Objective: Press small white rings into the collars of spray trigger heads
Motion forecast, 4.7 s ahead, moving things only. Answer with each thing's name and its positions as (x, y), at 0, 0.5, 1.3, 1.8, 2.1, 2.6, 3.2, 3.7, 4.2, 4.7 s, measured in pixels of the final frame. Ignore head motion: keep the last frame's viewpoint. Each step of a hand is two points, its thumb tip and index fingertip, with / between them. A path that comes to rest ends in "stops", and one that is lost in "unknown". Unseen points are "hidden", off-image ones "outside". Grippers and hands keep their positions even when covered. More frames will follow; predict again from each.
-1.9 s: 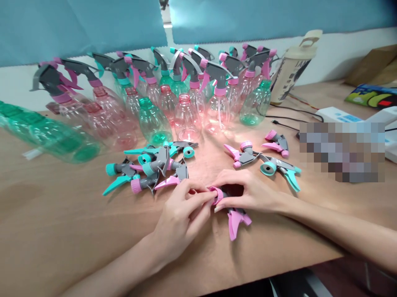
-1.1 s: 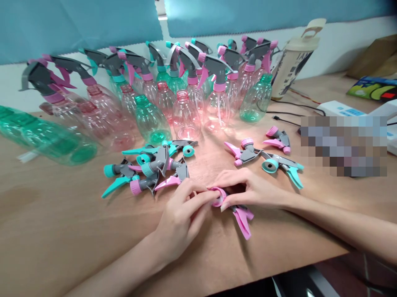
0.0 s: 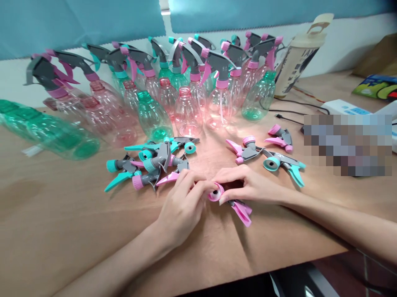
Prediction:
pink and gray spray trigger head: (232, 203) (233, 201) (232, 201) (234, 203) (234, 204) (233, 201) (232, 185) (229, 203) (230, 214) (227, 211)
small white ring: (215, 192) (217, 191) (215, 192) (216, 195) (214, 193) (211, 190) (207, 186) (208, 190) (215, 195) (222, 192)
left hand: (206, 187)/(216, 190) (204, 190)/(217, 187) (203, 186)/(215, 187) (208, 191)/(215, 194) (212, 196)/(214, 198) (212, 193)/(215, 194) (196, 188)/(206, 190) (201, 190)/(210, 189) (207, 194)/(213, 200) (214, 212)/(221, 190)
right hand: (219, 203)/(213, 199) (221, 204)/(210, 194) (221, 206)/(213, 199) (221, 209)/(212, 201) (220, 211)/(210, 200) (220, 207)/(210, 197) (228, 184)/(223, 163) (224, 201)/(220, 177) (222, 215)/(216, 190) (223, 209)/(218, 185)

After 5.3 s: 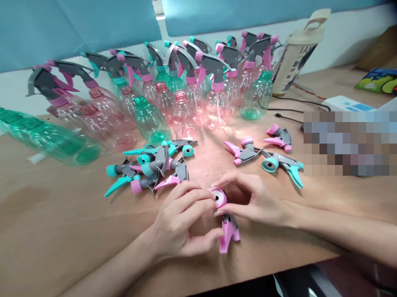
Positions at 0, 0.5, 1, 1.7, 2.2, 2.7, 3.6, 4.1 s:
pink and gray spray trigger head: (226, 216) (229, 215) (229, 219) (229, 215) (229, 215) (228, 221) (217, 200) (186, 165)
small white ring: (218, 198) (219, 198) (220, 203) (221, 201) (219, 201) (217, 206) (208, 188) hidden
left hand: (222, 227)/(221, 210) (222, 228)/(221, 209) (233, 253)/(229, 214) (220, 226)/(218, 202) (220, 219)/(216, 204) (227, 231)/(224, 215) (189, 219)/(198, 221) (149, 250)/(160, 246)
right hand: (220, 215)/(215, 190) (222, 212)/(218, 190) (227, 212)/(220, 202) (227, 209)/(223, 193) (224, 210)/(221, 192) (224, 217)/(218, 197) (210, 201)/(208, 173) (179, 161)/(181, 140)

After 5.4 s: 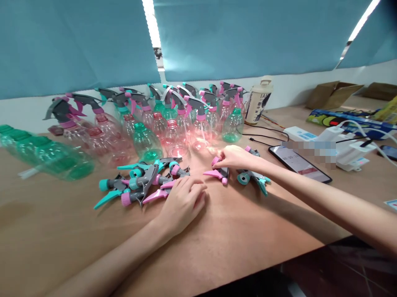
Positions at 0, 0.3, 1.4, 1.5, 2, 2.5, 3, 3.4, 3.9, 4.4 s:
pink and gray spray trigger head: (220, 171) (211, 167) (209, 193) (209, 193) (209, 196) (208, 197) (210, 201) (212, 199) (212, 204) (213, 205)
small white ring: hidden (211, 159) (204, 183) (203, 183) (202, 186) (198, 190) (196, 189) (195, 188) (193, 186) (201, 190)
left hand: (204, 193)/(207, 192) (197, 205)/(207, 205) (199, 198)/(203, 181) (200, 197)/(203, 181) (199, 195)/(204, 185) (199, 196)/(199, 191) (194, 196)/(197, 196) (196, 194)/(198, 194) (189, 188)/(190, 189) (193, 194)/(200, 190)
right hand: (215, 165)/(225, 168) (212, 167)/(214, 162) (205, 192)/(200, 181) (204, 192)/(200, 181) (205, 194)/(195, 183) (203, 197)/(193, 185) (201, 206)/(193, 192) (203, 200)/(194, 186) (201, 207)/(196, 192) (202, 207)/(198, 193)

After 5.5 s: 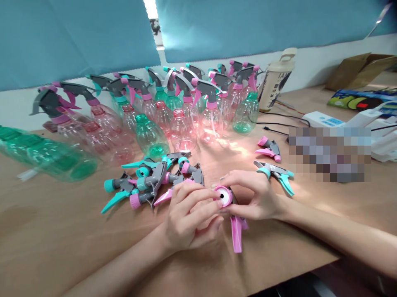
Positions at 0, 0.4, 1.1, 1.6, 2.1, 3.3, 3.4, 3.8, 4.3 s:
left hand: (217, 213)/(222, 206) (220, 216)/(224, 206) (218, 211)/(225, 207) (221, 219)/(224, 207) (223, 217)/(222, 206) (217, 215)/(221, 202) (218, 214)/(219, 198) (225, 224)/(224, 205) (222, 214)/(220, 198)
right hand: (224, 208)/(218, 190) (224, 207)/(217, 191) (220, 211)/(216, 198) (222, 210)/(217, 197) (222, 207)/(218, 192) (223, 208)/(218, 194) (222, 209)/(218, 194) (221, 212)/(215, 196) (220, 208)/(215, 193)

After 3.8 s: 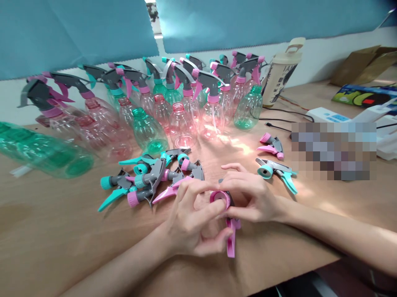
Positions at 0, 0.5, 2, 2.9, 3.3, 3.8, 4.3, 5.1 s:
pink and gray spray trigger head: (228, 214) (226, 208) (195, 171) stops
pink and gray spray trigger head: (273, 146) (273, 146) hidden (273, 142) (274, 142) (299, 136) (335, 200) (264, 234)
teal and gray spray trigger head: (277, 172) (277, 172) (277, 172) (276, 167) (272, 164) (272, 166) (278, 169) (278, 169)
small white ring: hidden hidden hidden hidden hidden (292, 125) (312, 179) (250, 211)
left hand: (226, 224)/(225, 205) (223, 213)/(222, 197) (191, 230)/(195, 232) (269, 175)/(267, 161) (261, 169)/(260, 159) (263, 170)/(262, 159) (264, 197)/(282, 192) (237, 219)/(256, 211)
right hand: (222, 212)/(216, 195) (221, 207)/(216, 192) (219, 154)/(221, 141) (265, 137)/(270, 125) (261, 138)/(263, 138) (294, 134)/(290, 126) (312, 192)/(312, 170) (250, 225)/(244, 206)

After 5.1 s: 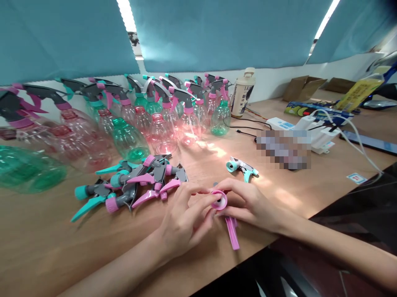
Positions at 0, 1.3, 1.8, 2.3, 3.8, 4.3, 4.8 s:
pink and gray spray trigger head: (226, 214) (211, 191) (212, 192) (211, 195) (210, 189) (210, 193) (209, 193)
small white ring: (219, 200) (200, 186) (200, 188) hidden (198, 184) stops
left hand: (209, 209)/(222, 198) (193, 184)/(200, 184) (194, 185)/(199, 186) (199, 192)/(200, 192) (193, 187)/(197, 187) (194, 187)/(198, 187) (196, 196)/(197, 192)
right hand: (220, 212)/(215, 198) (200, 197)/(193, 188) (202, 198)/(197, 191) (202, 199)/(196, 192) (199, 194)/(194, 182) stops

